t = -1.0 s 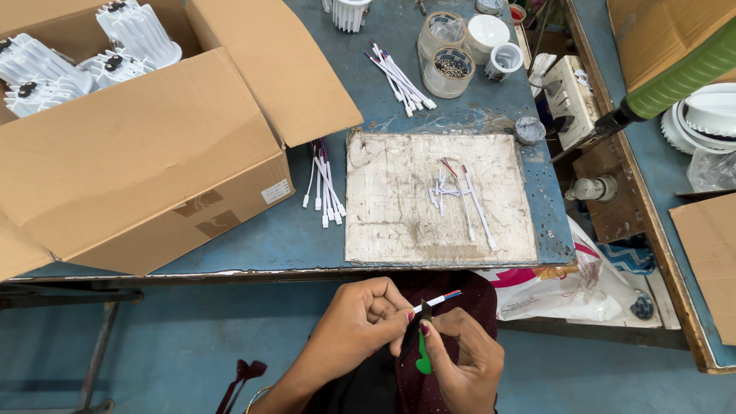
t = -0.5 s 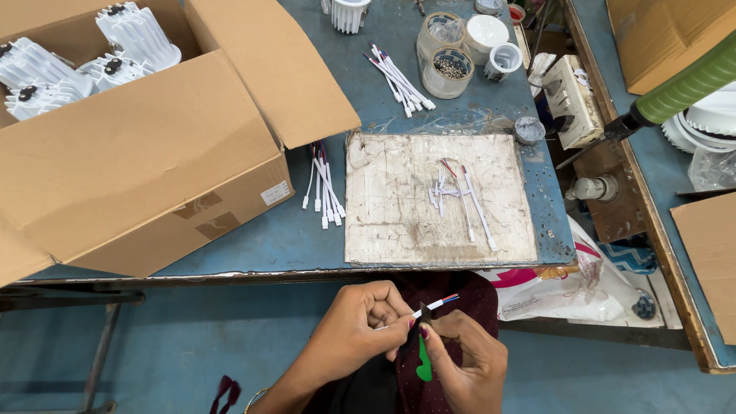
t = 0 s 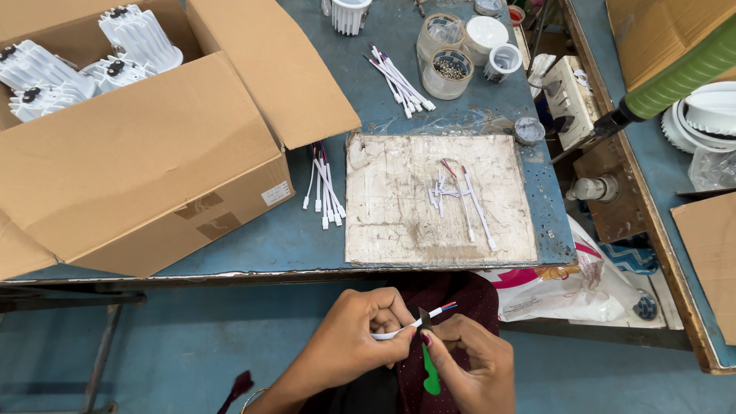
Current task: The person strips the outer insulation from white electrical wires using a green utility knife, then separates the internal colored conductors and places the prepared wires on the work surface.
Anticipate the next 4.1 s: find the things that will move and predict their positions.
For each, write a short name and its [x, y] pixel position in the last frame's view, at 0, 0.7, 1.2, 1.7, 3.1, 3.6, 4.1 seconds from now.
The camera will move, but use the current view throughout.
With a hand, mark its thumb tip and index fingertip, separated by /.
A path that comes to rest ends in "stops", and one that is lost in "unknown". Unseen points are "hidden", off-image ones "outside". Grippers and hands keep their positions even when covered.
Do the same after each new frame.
green utility knife: [427, 352] [438, 364] [433, 343] [429, 346] [423, 345] [426, 342] [431, 344]
white wire with colored conductors: [401, 331] [397, 340] [402, 320] [404, 319] [399, 321] [403, 317] [417, 324]
left hand: [414, 335]/[403, 335] [416, 344]/[407, 334] [414, 327]/[416, 311] [415, 327]/[417, 311] [411, 328]/[409, 317] [411, 324]/[410, 316] [416, 326]/[419, 321]

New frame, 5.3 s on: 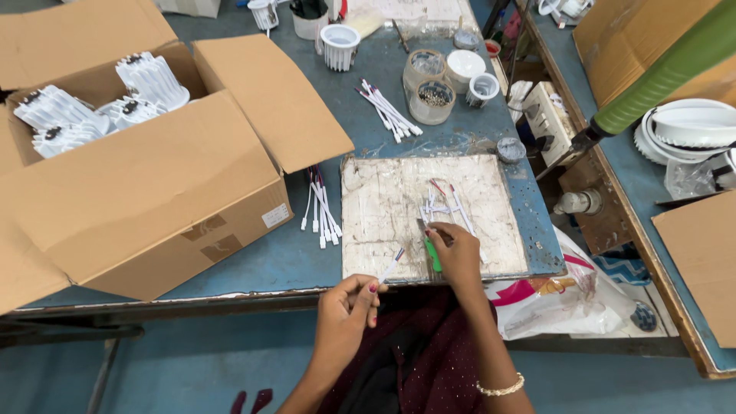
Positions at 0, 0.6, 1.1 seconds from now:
white wire with colored conductors: [378, 283] [421, 304] [424, 315]
left hand: [374, 283]/[385, 291] [408, 311]/[418, 305] [413, 319]/[398, 309]
right hand: [431, 230]/[432, 223] [418, 310]/[426, 278] [426, 317]/[426, 301]

